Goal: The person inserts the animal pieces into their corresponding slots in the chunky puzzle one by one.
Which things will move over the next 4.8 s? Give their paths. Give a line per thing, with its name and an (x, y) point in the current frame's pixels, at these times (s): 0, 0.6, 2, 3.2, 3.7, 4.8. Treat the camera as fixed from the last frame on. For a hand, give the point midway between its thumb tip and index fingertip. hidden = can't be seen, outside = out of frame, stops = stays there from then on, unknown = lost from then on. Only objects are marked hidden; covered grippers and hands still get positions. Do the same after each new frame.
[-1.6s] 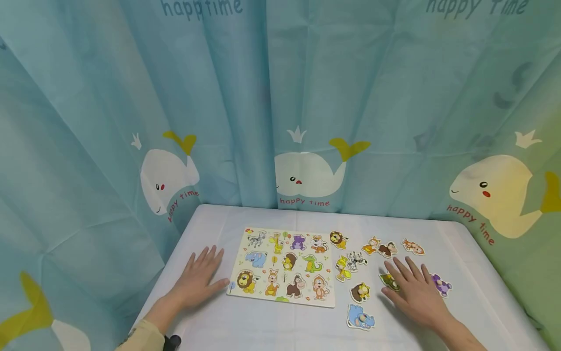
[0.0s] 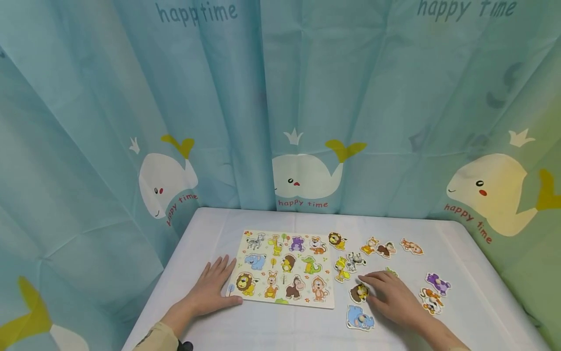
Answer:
brown and yellow hedgehog puzzle piece: (359, 292) (359, 293) (363, 289) (363, 290) (360, 282) (316, 264)
right hand: (363, 289) (360, 293) (365, 291) (364, 290) (361, 282) (317, 262)

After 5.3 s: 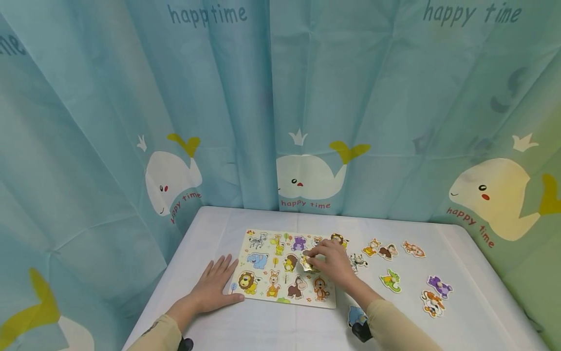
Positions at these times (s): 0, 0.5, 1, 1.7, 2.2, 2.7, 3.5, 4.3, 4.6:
brown and yellow hedgehog puzzle piece: (307, 262) (295, 262) (292, 264) stops
right hand: (308, 261) (297, 261) (292, 262) stops

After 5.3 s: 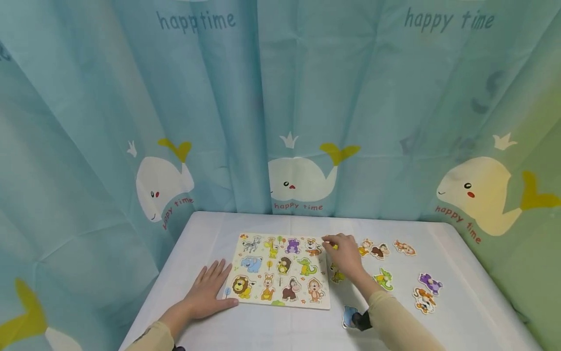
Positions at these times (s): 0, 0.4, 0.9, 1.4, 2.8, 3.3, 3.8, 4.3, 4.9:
right hand: (322, 243) (351, 242) (359, 248) (364, 249) (354, 262) (351, 261) (354, 262) (358, 265) (360, 269)

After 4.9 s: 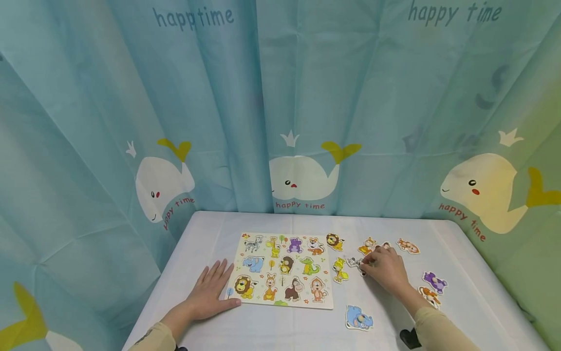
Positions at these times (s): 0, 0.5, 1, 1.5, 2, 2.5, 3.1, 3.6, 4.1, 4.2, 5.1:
zebra puzzle piece: (357, 263) (358, 264) (360, 264) (360, 268) (360, 268) (359, 268) (336, 252) (308, 247) (287, 247) (282, 244) (260, 245)
right hand: (363, 268) (362, 267) (363, 268) (363, 271) (363, 271) (363, 269) (340, 253) (311, 247) (289, 245) (285, 244) (263, 245)

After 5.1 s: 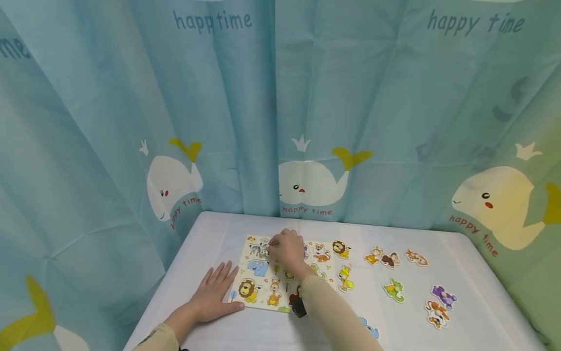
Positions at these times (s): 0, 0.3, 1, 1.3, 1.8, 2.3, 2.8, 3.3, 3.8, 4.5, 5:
right hand: (268, 248) (263, 250) (259, 249) (259, 249) (257, 248) (258, 248) (257, 249) (260, 247) (284, 231) (329, 229) (347, 236)

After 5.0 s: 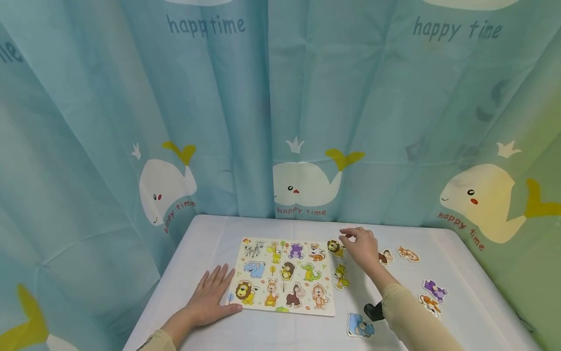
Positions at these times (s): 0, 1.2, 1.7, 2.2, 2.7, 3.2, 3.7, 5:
lion puzzle piece: (336, 248) (336, 247) (335, 247) (335, 247) (335, 247) (335, 247) (337, 246) (313, 250)
right hand: (342, 235) (338, 248) (337, 248) (338, 249) (337, 249) (337, 249) (340, 249) (315, 252)

